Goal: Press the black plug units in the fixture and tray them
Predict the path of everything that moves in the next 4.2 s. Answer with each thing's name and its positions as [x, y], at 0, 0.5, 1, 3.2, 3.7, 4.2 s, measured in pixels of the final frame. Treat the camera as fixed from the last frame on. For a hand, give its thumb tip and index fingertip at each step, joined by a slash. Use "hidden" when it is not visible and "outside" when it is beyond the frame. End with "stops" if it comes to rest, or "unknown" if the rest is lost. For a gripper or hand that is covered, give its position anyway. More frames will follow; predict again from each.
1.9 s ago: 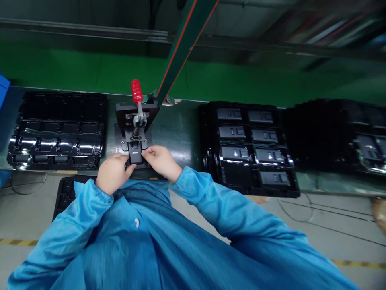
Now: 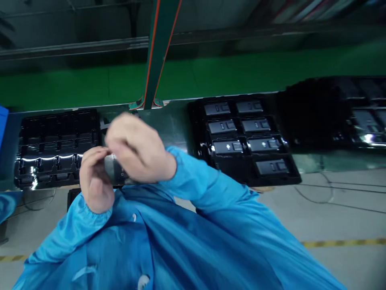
black plug unit: hidden [132, 160] [127, 156] [272, 185] [272, 185] hidden
black plastic tray: [59, 148] [59, 148] [59, 148] [59, 148] [94, 154] [222, 175]
left hand: [98, 173]/[103, 152] [127, 165]/[123, 157] [129, 164]/[122, 154] unknown
right hand: [97, 132]/[100, 124] [143, 162]/[143, 161] [133, 161]/[135, 154] [281, 188]/[269, 188] [360, 228]/[310, 207] outside/[351, 156]

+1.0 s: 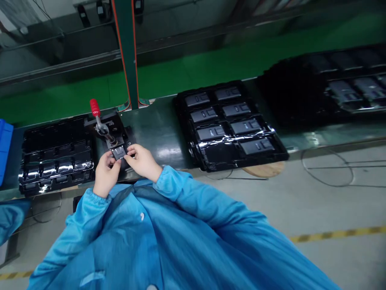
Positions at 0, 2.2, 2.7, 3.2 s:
black plug unit: [119, 152] [241, 157] [241, 157] hidden
black plastic tray: [57, 156] [57, 156] [85, 153] [172, 141]
right hand: [126, 157]/[127, 150] [254, 161]/[246, 164] [290, 171]/[264, 167] [328, 144]/[293, 119]

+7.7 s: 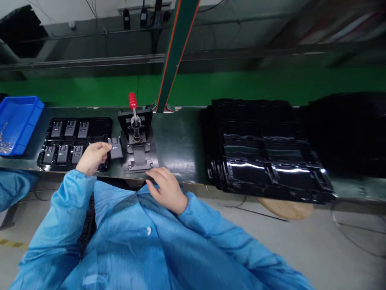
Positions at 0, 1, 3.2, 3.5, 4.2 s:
black plug unit: [116, 148] [140, 156] hidden hidden [139, 154]
left hand: [113, 145]/[109, 149] [137, 153]/[132, 161] unknown
right hand: [148, 180]/[144, 173] [146, 166]/[141, 159] [115, 165]/[122, 159] [118, 164]/[122, 162] [160, 141]/[157, 142]

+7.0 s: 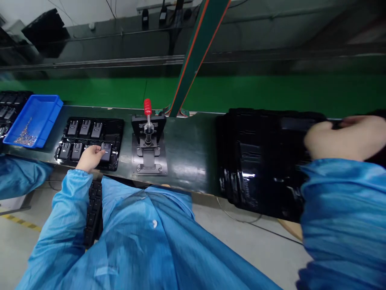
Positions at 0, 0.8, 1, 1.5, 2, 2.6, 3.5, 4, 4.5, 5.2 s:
black plug unit: [106, 151] [146, 159] [148, 160] [150, 159] [149, 158] [149, 158] hidden hidden hidden [150, 157]
left hand: [106, 151]/[103, 154] [147, 158]/[143, 160] [147, 158]/[143, 162] [148, 158]/[141, 166] [148, 165]/[142, 166] [141, 169]/[139, 162] unknown
right hand: [315, 109]/[344, 119] [150, 175]/[150, 163] [151, 171]/[150, 164] [154, 168]/[152, 163] [155, 168]/[153, 159] [137, 104]/[143, 101] unknown

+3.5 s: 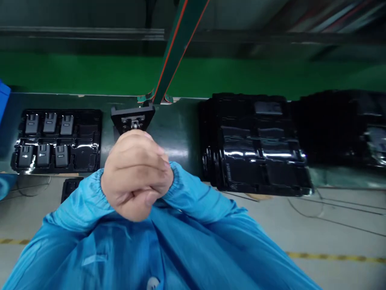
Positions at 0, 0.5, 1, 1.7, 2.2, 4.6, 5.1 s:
black plug unit: hidden hidden hidden [135, 151] [131, 157] [235, 106] [235, 106]

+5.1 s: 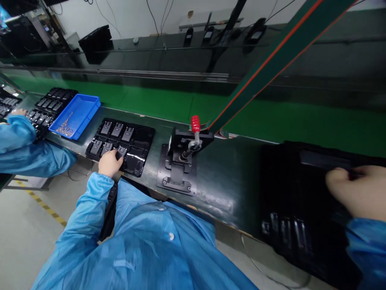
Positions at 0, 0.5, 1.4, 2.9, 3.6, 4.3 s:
black plug unit: [121, 153] [122, 156] [173, 178] [183, 175] [192, 177] hidden
left hand: [121, 157]/[117, 154] [121, 154]/[118, 156] [167, 174]/[161, 176] [176, 182]/[168, 178] [141, 185]/[142, 189] [234, 189]/[230, 187]

